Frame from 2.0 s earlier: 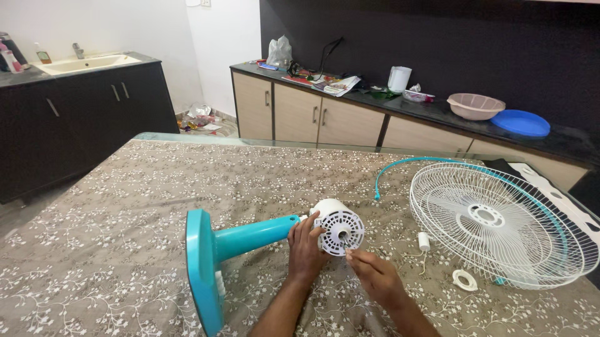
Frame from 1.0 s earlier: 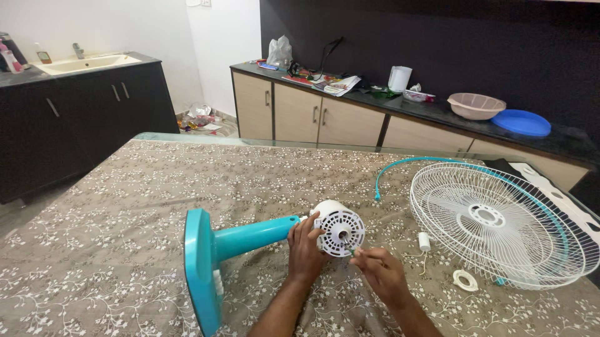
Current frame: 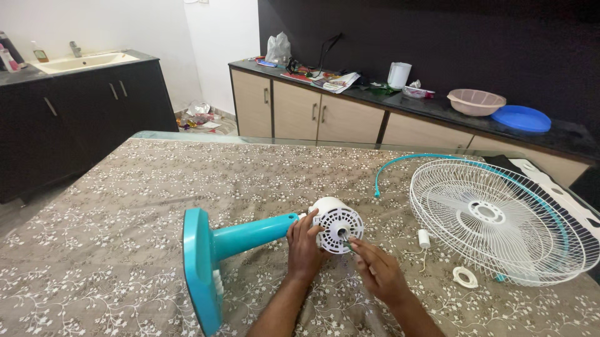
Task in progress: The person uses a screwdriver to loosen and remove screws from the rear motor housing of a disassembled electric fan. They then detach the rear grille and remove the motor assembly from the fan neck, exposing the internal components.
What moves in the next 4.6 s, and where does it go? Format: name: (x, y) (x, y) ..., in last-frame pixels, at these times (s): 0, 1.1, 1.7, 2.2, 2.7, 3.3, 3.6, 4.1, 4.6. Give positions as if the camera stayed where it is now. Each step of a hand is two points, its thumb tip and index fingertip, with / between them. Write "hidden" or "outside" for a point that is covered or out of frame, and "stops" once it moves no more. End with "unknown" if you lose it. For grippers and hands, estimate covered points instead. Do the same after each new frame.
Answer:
green-handled screwdriver: (350, 246) (348, 246) (347, 246) (347, 247) (347, 247) (349, 249) (344, 244) (346, 246) (363, 246)
right hand: (356, 259)/(354, 246) (353, 261)/(350, 248) (349, 263)/(349, 254) (351, 261)/(348, 251) (350, 262)/(346, 255) (350, 262)/(350, 253) (351, 266)/(347, 254) (353, 267)/(350, 256) (367, 250)/(363, 243)

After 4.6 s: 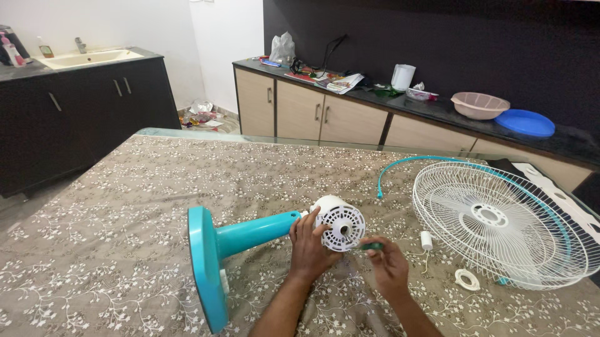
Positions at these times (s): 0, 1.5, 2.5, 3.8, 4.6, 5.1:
teal fan stand with motor: (242, 236) (245, 227) stops
green-handled screwdriver: (366, 246) (367, 202) (348, 198) (374, 225) (369, 239) (368, 237)
round white vented motor cover: (343, 228) (342, 244) (343, 246) (345, 244) (340, 240) (340, 239)
white cylindrical motor housing: (330, 204) (334, 212) (331, 210) (340, 211) stops
left hand: (340, 251)/(327, 224) (333, 264)/(331, 223) (337, 262)/(333, 224) (340, 266)/(334, 222) (334, 261)/(322, 215) (333, 260)/(325, 215)
right hand: (369, 250)/(366, 242) (373, 190)/(372, 184) (345, 201)/(343, 189) (377, 199)/(369, 212) (349, 238)/(357, 238) (350, 235)/(353, 235)

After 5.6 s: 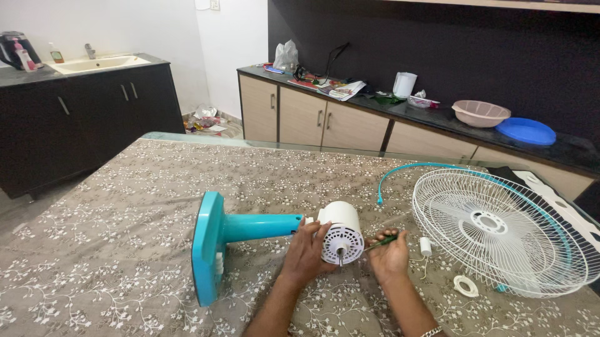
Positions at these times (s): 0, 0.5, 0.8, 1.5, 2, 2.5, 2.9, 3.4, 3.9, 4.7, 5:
green-handled screwdriver: (382, 242) (372, 236) (378, 235) (369, 243) (373, 235) (368, 239) (370, 239) (366, 247) (369, 247) (368, 253) (374, 249)
round white vented motor cover: (343, 246) (343, 246) (344, 245) (342, 240) (344, 241) (343, 240) (342, 237) (343, 237) (343, 241) (343, 259) (348, 260)
left hand: (336, 269)/(327, 222) (336, 265)/(329, 222) (335, 264)/(332, 225) (336, 252)/(329, 224) (339, 257)/(331, 228) (336, 255)/(329, 225) (337, 259)/(327, 221) (339, 262)/(324, 218) (341, 267)/(329, 217) (345, 268)/(329, 245) (342, 251)/(340, 248)
right hand: (408, 230)/(392, 235) (381, 221)/(377, 218) (395, 225)/(387, 225) (381, 227)/(375, 234) (378, 228)/(372, 228) (374, 225)/(369, 229) (364, 232)/(358, 231) (359, 239)/(353, 239) (359, 240)/(356, 240) (355, 252)/(352, 251) (363, 247)/(359, 243)

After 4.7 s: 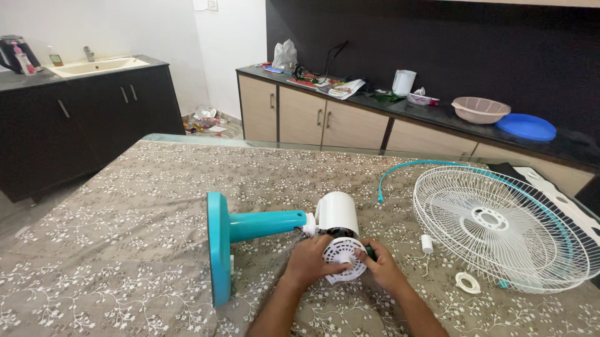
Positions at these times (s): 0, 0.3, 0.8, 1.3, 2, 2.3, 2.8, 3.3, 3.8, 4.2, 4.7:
green-handled screwdriver: (370, 253) (376, 248) (370, 248) (374, 249) (370, 252) hidden hidden hidden (424, 230) (420, 236) (416, 242)
round white vented motor cover: (345, 258) (348, 260) (339, 242) (341, 239) (343, 240) (338, 240) (334, 239) (352, 240) (403, 206) (404, 222) (407, 226)
left hand: (347, 268)/(331, 245) (344, 251)/(342, 247) (330, 237)/(328, 229) (331, 236)/(330, 231) (335, 241)/(335, 231) (332, 239)/(333, 233) (332, 238)/(332, 232) (347, 241)/(347, 238) (332, 251)/(329, 240) (336, 262)/(333, 257) (340, 245)/(346, 253)
right hand: (357, 251)/(354, 250) (365, 246)/(361, 242) (358, 246)/(356, 240) (356, 244)/(361, 232) (359, 249)/(360, 242) (393, 239)/(392, 240) (384, 255)/(388, 254) (378, 250)/(372, 243) (411, 225)/(413, 218) (404, 237)/(404, 230) (413, 249)/(415, 232)

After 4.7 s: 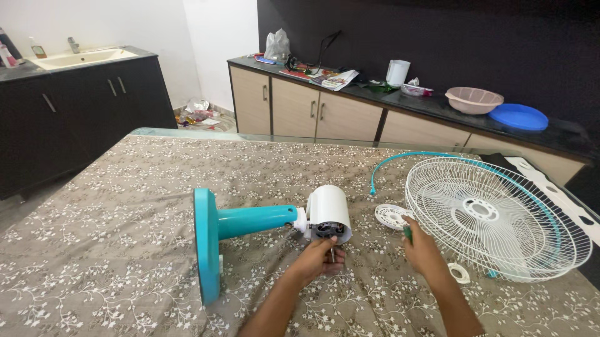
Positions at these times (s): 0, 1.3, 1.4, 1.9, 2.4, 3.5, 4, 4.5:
green-handled screwdriver: (409, 234) (405, 261) stops
white cylindrical motor housing: (328, 207) (328, 207) (328, 205) (333, 210) (326, 212) (364, 205) (440, 177) (489, 204)
left hand: (333, 238)/(339, 246) (334, 242)/(335, 251) (333, 242)/(332, 250) (328, 242)/(324, 252) (320, 242)/(316, 251) (324, 245)/(319, 256) (328, 242)/(329, 253) (332, 246)/(331, 259)
right hand: (405, 241)/(407, 224) (345, 196)/(324, 211) (349, 197)/(336, 205) (358, 192)/(339, 201) (349, 202)/(341, 189) (386, 201)/(385, 184) (449, 181)/(478, 166) (494, 210)/(531, 205)

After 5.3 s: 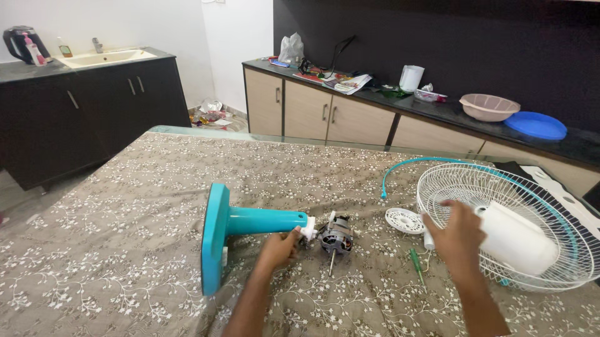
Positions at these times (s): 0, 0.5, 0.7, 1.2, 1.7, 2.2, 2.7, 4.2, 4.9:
left hand: (298, 229)/(297, 243) (289, 223)/(291, 226) (286, 220)/(287, 224) (286, 217)/(295, 226) (295, 218)/(296, 224) (292, 217)/(294, 221) (292, 220)/(290, 238) (351, 265)/(346, 235) (338, 232)/(334, 230)
right hand: (422, 219)/(445, 207) (331, 256)/(357, 235) (335, 255)/(358, 235) (339, 267)/(348, 240) (335, 272)/(331, 260) (333, 271)/(328, 262) (348, 263)/(345, 255) (356, 263)/(361, 256) (357, 257)/(358, 252)

